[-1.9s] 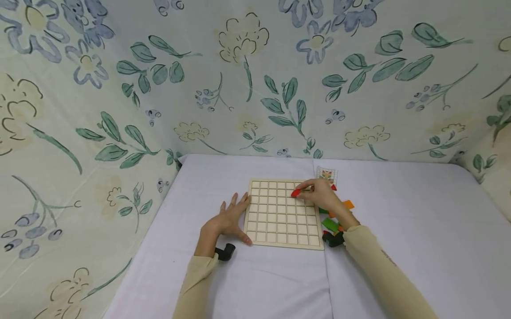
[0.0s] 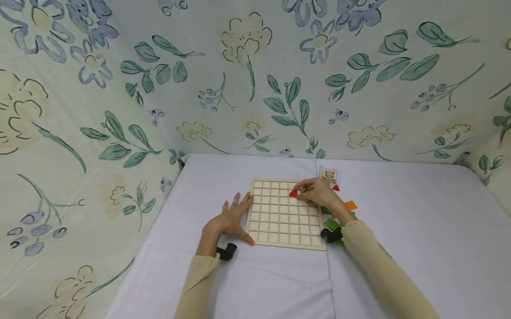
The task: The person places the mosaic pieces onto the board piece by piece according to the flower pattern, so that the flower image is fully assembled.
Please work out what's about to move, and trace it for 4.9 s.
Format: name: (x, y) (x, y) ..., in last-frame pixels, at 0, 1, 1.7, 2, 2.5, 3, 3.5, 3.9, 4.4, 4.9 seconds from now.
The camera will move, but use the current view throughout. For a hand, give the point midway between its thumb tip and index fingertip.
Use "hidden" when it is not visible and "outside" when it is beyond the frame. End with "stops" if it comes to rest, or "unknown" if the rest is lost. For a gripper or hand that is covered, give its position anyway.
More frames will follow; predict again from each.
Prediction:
red triangle tile: (336, 188) (336, 188) (337, 188) (338, 188) (338, 189) (330, 188) (293, 191) (286, 191) stops
right hand: (301, 194) (343, 188) (344, 190) (345, 190) (345, 191) (335, 188) (297, 192) (289, 193) stops

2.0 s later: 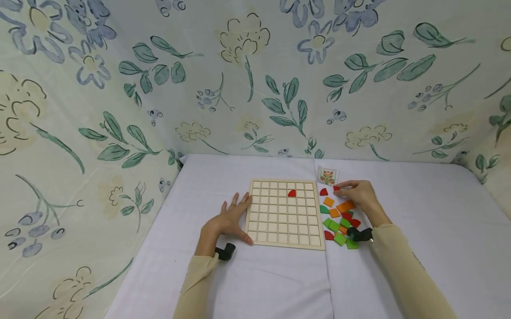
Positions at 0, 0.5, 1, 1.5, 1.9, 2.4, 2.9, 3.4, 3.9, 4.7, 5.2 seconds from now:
red triangle tile: (336, 188) (336, 189) (328, 188) (292, 191) (284, 191) stops
right hand: (343, 190) (343, 190) (333, 188) (296, 192) (287, 193) (288, 192) (288, 192) (287, 191) (296, 186) (332, 191) (331, 191)

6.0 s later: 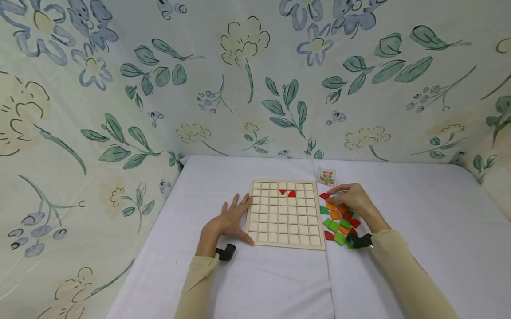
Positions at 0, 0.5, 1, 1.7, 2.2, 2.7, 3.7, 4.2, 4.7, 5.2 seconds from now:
red quarter-circle tile: (324, 196) (324, 192) (324, 192) (323, 191) (323, 191) (293, 190) (275, 193) stops
right hand: (333, 197) (330, 195) (331, 193) (329, 193) (328, 192) (298, 192) (279, 194) stops

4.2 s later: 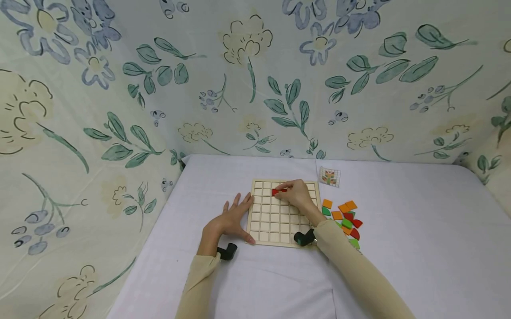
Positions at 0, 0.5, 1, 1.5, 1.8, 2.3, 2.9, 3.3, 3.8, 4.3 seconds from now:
orange square tile: (327, 204) (327, 204) (327, 204) (327, 204) (327, 204) (327, 204) (327, 203) (327, 202) (326, 203) (316, 199)
right hand: (279, 193) (279, 193) (283, 191) (316, 191) (330, 197) (334, 202) (335, 204) (335, 204) (333, 204) (321, 200)

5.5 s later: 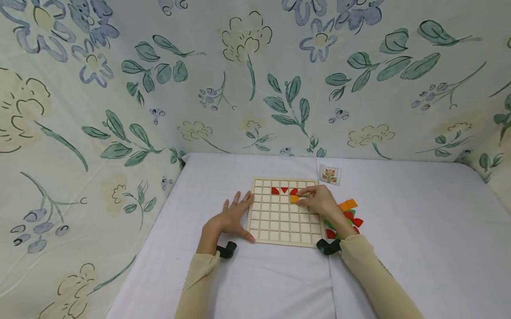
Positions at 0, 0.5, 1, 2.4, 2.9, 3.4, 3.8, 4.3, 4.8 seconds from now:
orange square tile: (351, 204) (351, 204) (351, 204) (351, 204) (353, 204) (352, 199) (329, 192) (295, 196) (285, 199)
right hand: (301, 200) (299, 200) (315, 194) (362, 205) (362, 205) (360, 200) (337, 193) (302, 197) (291, 200)

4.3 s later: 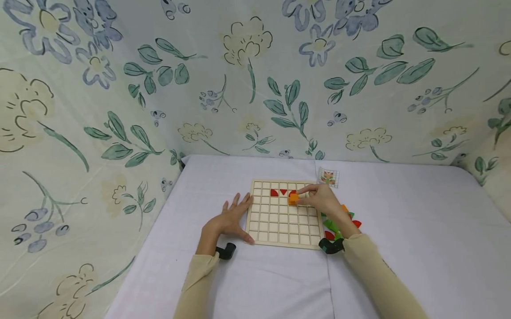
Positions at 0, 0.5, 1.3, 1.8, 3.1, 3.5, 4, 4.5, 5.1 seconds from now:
orange square tile: (294, 198) (284, 200) stops
right hand: (301, 198) (290, 202) (289, 201) (290, 199) (349, 207) (349, 208) (348, 206) stops

